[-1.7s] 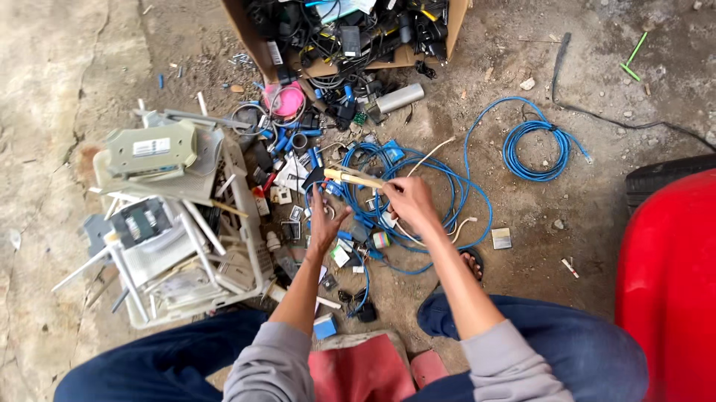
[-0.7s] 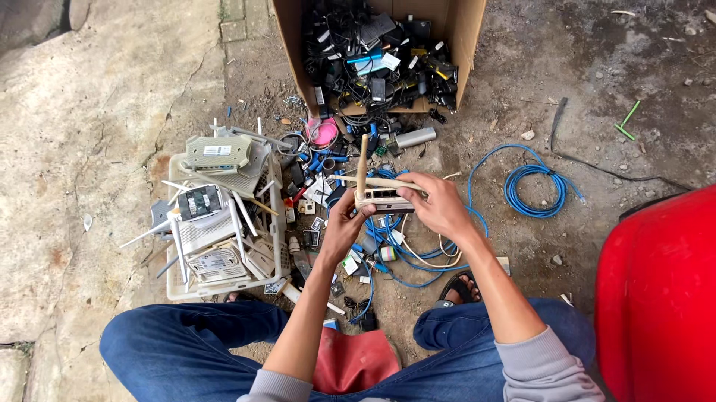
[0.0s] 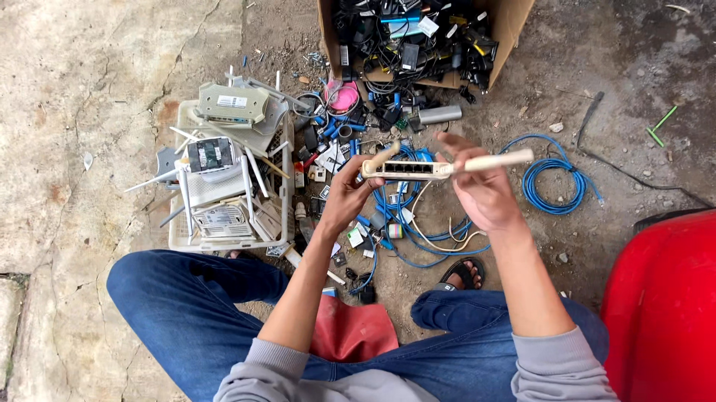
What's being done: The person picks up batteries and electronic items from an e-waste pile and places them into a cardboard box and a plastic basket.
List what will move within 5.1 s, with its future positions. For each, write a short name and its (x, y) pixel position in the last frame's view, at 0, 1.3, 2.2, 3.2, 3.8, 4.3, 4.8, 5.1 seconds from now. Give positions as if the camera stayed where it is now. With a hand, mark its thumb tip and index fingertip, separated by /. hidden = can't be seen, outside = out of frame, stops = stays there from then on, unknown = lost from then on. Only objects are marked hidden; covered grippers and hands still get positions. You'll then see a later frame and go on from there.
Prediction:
white router with two antennas: (405, 170) (403, 164) (400, 183) (404, 197) (394, 207) (378, 192) (292, 191) (221, 190)
left hand: (385, 179)/(382, 160) (381, 171)/(376, 153) (377, 171)/(361, 140) (388, 184)/(365, 134) (389, 214)/(369, 146) (374, 199)/(356, 140) (273, 184)/(241, 156) (193, 186)/(188, 182)
right hand: (457, 172)/(456, 170) (464, 156)/(455, 145) (438, 160)/(459, 117) (410, 202)/(411, 149) (400, 207)/(398, 170) (396, 195)/(451, 118) (310, 201)/(349, 148) (227, 189)/(258, 130)

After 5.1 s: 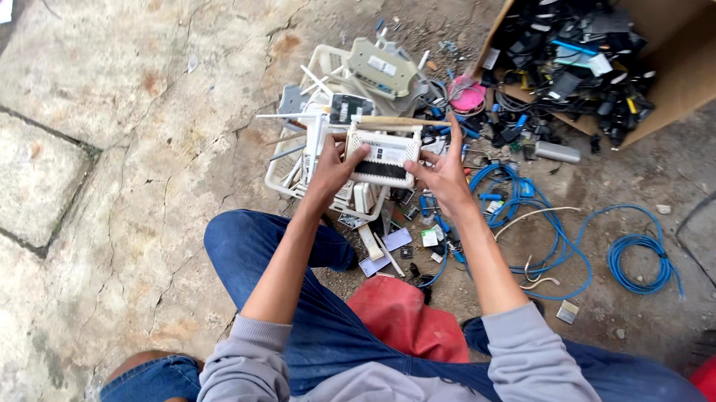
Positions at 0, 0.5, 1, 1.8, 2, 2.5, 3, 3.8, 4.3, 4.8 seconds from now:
white router with two antennas: (381, 157) (347, 122) (347, 118) stops
large thick blue cable bundle: (492, 199) (492, 199) (492, 199) (492, 199) (492, 199) (492, 199) (485, 196) (584, 131) (706, 171) outside
left hand: (367, 146)/(351, 136) (320, 118)/(316, 106) (318, 111)/(301, 95) (457, 205)/(450, 192) (442, 232)/(435, 226) (418, 249)/(412, 249) (394, 247)/(391, 250) (512, 234)/(482, 182) (564, 177)/(558, 184) (512, 160)/(504, 144)
right hand: (403, 162)/(452, 116) (360, 117)/(373, 109) (390, 127)/(393, 123) (498, 226)/(495, 223) (493, 236)/(490, 234) (462, 209)/(463, 206) (454, 213)/(461, 213) (611, 127)/(594, 140) outside outside

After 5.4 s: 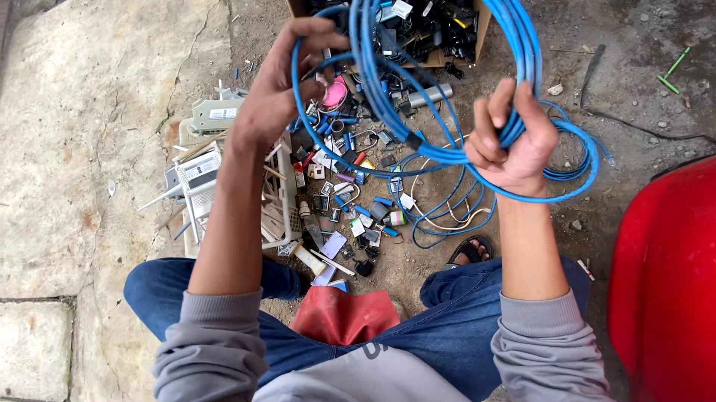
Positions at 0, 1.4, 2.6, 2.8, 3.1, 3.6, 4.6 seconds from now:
large thick blue cable bundle: (445, 78) (457, 90) (448, 129) (477, 122) (509, 130) (509, 122) (397, 84)
left hand: (321, 96)/(330, 38) (416, 92)/(406, 93) (451, 227)/(439, 191) (426, 209)/(425, 207) (438, 251)/(439, 231) (456, 233)/(455, 239) (380, 34)/(380, 41)
right hand: (524, 88)/(501, 122) (428, 107)/(417, 87) (505, 71)/(488, 85) (527, 68)/(503, 74) (571, 79)/(556, 66) (568, 67)/(550, 64) (385, 57)/(365, 62)

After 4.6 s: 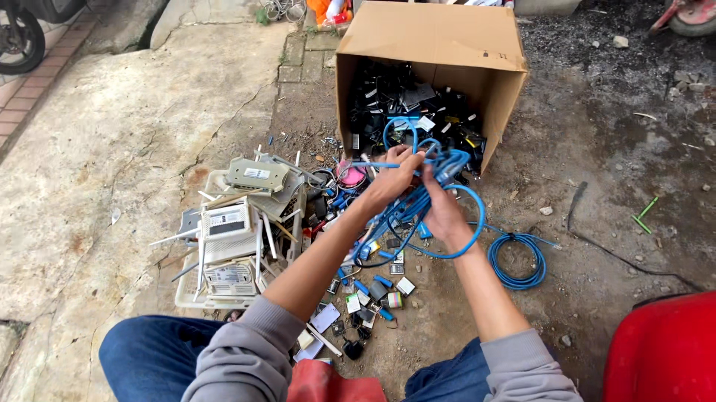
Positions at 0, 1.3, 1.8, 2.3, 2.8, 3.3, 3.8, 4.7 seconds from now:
large thick blue cable bundle: (425, 184) (462, 180) (475, 116) (481, 174) (484, 198) (453, 212) (479, 218) (519, 189)
small thin blue cable coil: (516, 260) (516, 260) (444, 252) (433, 251) (327, 271) (393, 269) (404, 257) (403, 234)
white cable: hidden hidden (416, 144) (419, 197) (421, 223) (473, 210) (425, 185) (425, 185)
left hand: (423, 148)/(418, 150) (363, 202)/(361, 204) (441, 183)/(439, 154) (386, 181)/(392, 196) (412, 76)/(422, 81) (409, 83)/(421, 87) (418, 259)/(410, 249) (390, 178)/(391, 171)
right hand: (425, 166)/(406, 165) (454, 170)/(456, 196) (516, 44)/(528, 96) unknown

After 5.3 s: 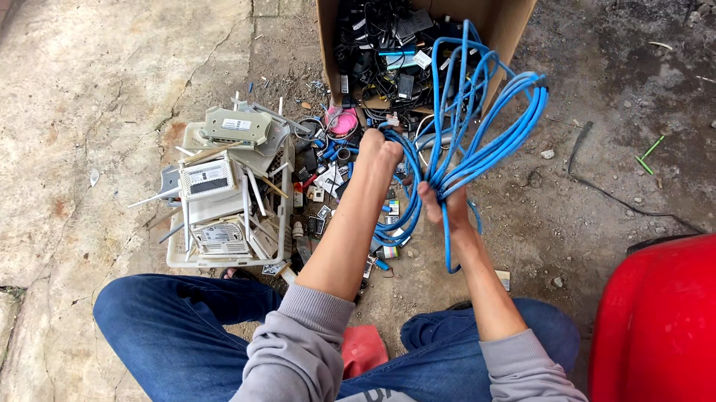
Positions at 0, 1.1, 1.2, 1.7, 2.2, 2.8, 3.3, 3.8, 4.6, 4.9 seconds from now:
large thick blue cable bundle: (487, 134) (472, 148) (458, 160) (453, 158) (421, 164) (389, 188) (417, 139) (424, 82) (458, 44) (458, 44)
small thin blue cable coil: (394, 188) (409, 189) (425, 209) (468, 212) (436, 219) (393, 229) (424, 168) (437, 110) (464, 40) (464, 40)
left hand: (369, 127)/(374, 119) (304, 152)/(326, 169) (281, 154)/(303, 158) (305, 136)/(371, 127) (363, 149)/(380, 146) (378, 201)/(373, 183) (404, 143)/(374, 137) (415, 94)/(407, 88) (374, 42)/(377, 44) (357, 67)/(360, 72)
right hand: (418, 181)/(420, 195) (455, 185)/(477, 213) (480, 197)/(496, 214) (530, 179)/(520, 187) (483, 178)/(481, 188) (419, 180)/(429, 190) (457, 142)/(468, 143) (458, 87)/(465, 89) (464, 54)/(482, 57) (514, 63)/(510, 56)

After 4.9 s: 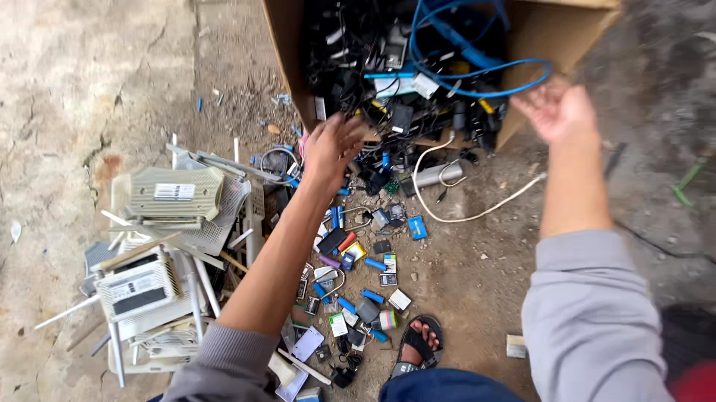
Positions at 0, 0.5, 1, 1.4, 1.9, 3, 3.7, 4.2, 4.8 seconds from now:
small flat blue battery: (347, 262) (347, 262) (347, 262) (347, 262) (347, 262) (366, 256) outside outside outside
left hand: (337, 115)/(342, 114) (253, 280)/(267, 264) (308, 339)/(317, 327) (313, 332)/(317, 327) (313, 324)/(321, 324) (323, 317)/(330, 314) outside/(407, 389) outside outside
right hand: (548, 87)/(542, 74) (549, 240)/(543, 232) (408, 335)/(405, 331) (391, 329)/(388, 325) (397, 286)/(394, 284) (363, 261)/(369, 255) outside outside outside

